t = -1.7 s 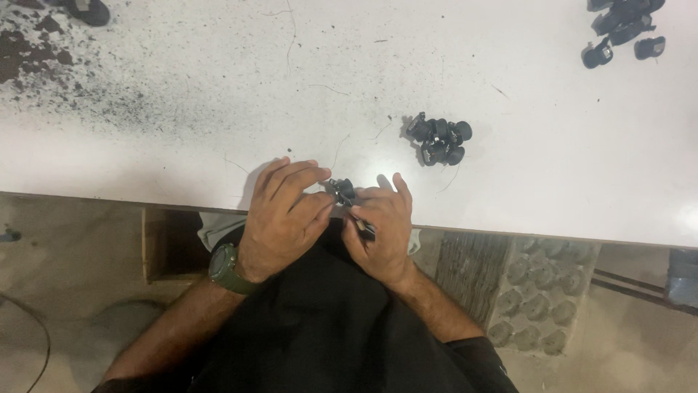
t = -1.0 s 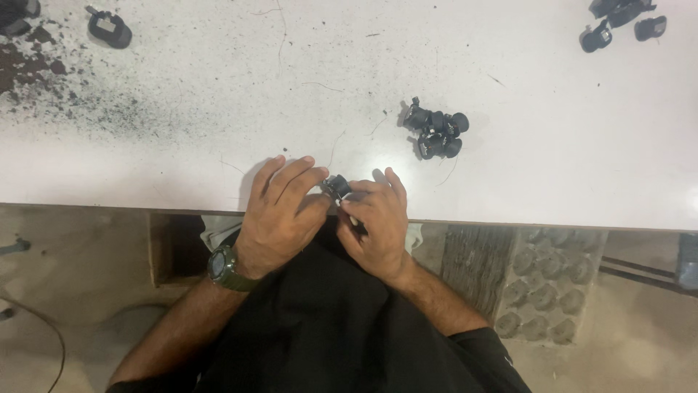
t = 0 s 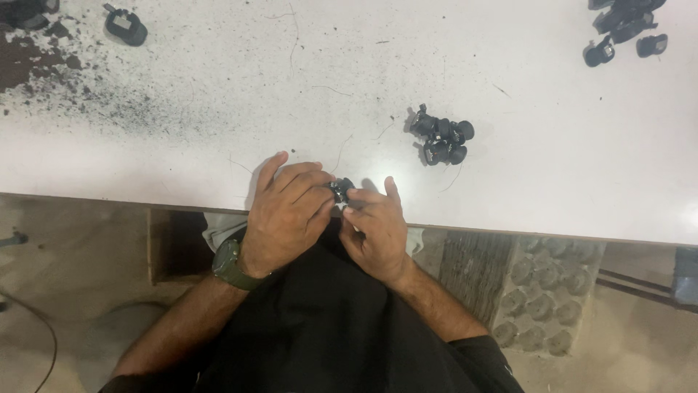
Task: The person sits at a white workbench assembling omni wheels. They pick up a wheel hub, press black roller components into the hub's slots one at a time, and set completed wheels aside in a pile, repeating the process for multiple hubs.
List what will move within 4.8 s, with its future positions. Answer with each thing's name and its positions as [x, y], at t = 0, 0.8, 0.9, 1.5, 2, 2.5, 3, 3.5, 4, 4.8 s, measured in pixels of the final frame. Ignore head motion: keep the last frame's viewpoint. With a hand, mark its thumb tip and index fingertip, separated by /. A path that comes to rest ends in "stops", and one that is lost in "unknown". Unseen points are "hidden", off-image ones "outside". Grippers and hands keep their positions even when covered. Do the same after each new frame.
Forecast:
small black bobbin-shaped component: [341, 191] [342, 189] [342, 190] [335, 200] [348, 195] [351, 194] [425, 155] stops
small black bobbin-shaped component: hidden hidden hidden hidden hidden hidden hidden outside [316, 186] [343, 186]
small knife with taped handle: [354, 227] [364, 176] [366, 177] [356, 182] [360, 222] [363, 223] [423, 218] [396, 189] [360, 165] [366, 174]
left hand: [329, 200]/[331, 192] [324, 201]/[322, 189] [323, 201]/[322, 191] [320, 204]/[319, 196] [333, 204]/[328, 202] [334, 203]/[329, 201] [341, 122]/[329, 101] outside [308, 189]/[322, 165] [331, 200]/[328, 194]
right hand: [348, 214]/[348, 212] [339, 202]/[355, 178] [339, 203]/[355, 181] [336, 216]/[344, 191] [353, 220]/[362, 213] [353, 215]/[355, 211] [401, 204]/[413, 197] [391, 192]/[386, 182] [342, 202]/[349, 170] [339, 201]/[354, 177]

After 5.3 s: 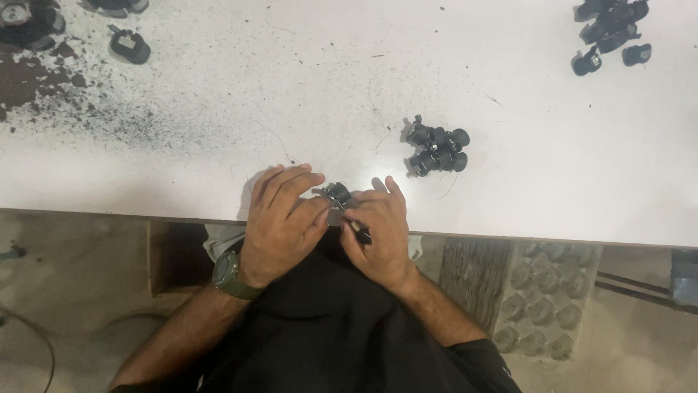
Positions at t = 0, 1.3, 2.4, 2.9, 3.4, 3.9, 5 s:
small black bobbin-shaped component: [337, 194] [337, 192] [335, 191] [338, 193] [328, 194] [321, 207] [323, 208]
small knife with taped handle: [356, 226] [353, 233] [347, 222] [354, 180] [353, 182] [340, 191] [343, 191]
left hand: [326, 212]/[325, 202] [324, 205]/[323, 199] [318, 199]/[318, 191] [331, 187]/[328, 180] [309, 207]/[311, 199] [319, 185]/[320, 180] [307, 210]/[304, 204]
right hand: [346, 222]/[351, 212] [344, 223]/[348, 222] [342, 214]/[340, 213] [336, 209]/[343, 183] [332, 212]/[343, 191] [327, 222]/[333, 203] [330, 227]/[336, 202]

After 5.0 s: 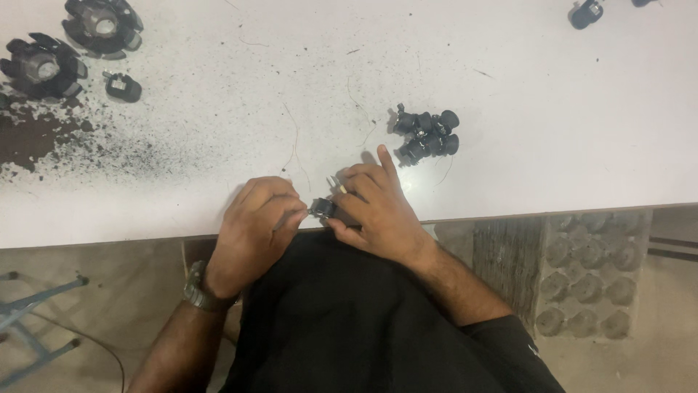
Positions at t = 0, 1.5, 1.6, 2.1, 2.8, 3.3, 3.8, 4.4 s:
small black bobbin-shaped component: [322, 207] [333, 200] [333, 200] [336, 198] [398, 137] stops
small black bobbin-shaped component: [123, 87] [123, 87] [123, 87] [123, 87] [128, 74] [324, 183] [324, 186] [324, 192]
small knife with taped handle: [340, 189] [351, 225] [352, 225] [355, 225] [371, 181] [359, 172] [349, 171] [348, 221]
left hand: [304, 212]/[300, 207] [320, 217]/[311, 212] [320, 219]/[310, 213] [319, 215]/[311, 211] [166, 67]/[117, 47] [331, 210]/[316, 169] [313, 203]/[314, 191] [315, 210]/[311, 201]
right hand: [333, 225]/[334, 200] [345, 223]/[345, 215] [346, 221]/[344, 213] [348, 219]/[342, 211] [378, 193]/[368, 187] [355, 212]/[347, 178] [330, 201]/[337, 178] [340, 215]/[341, 205]

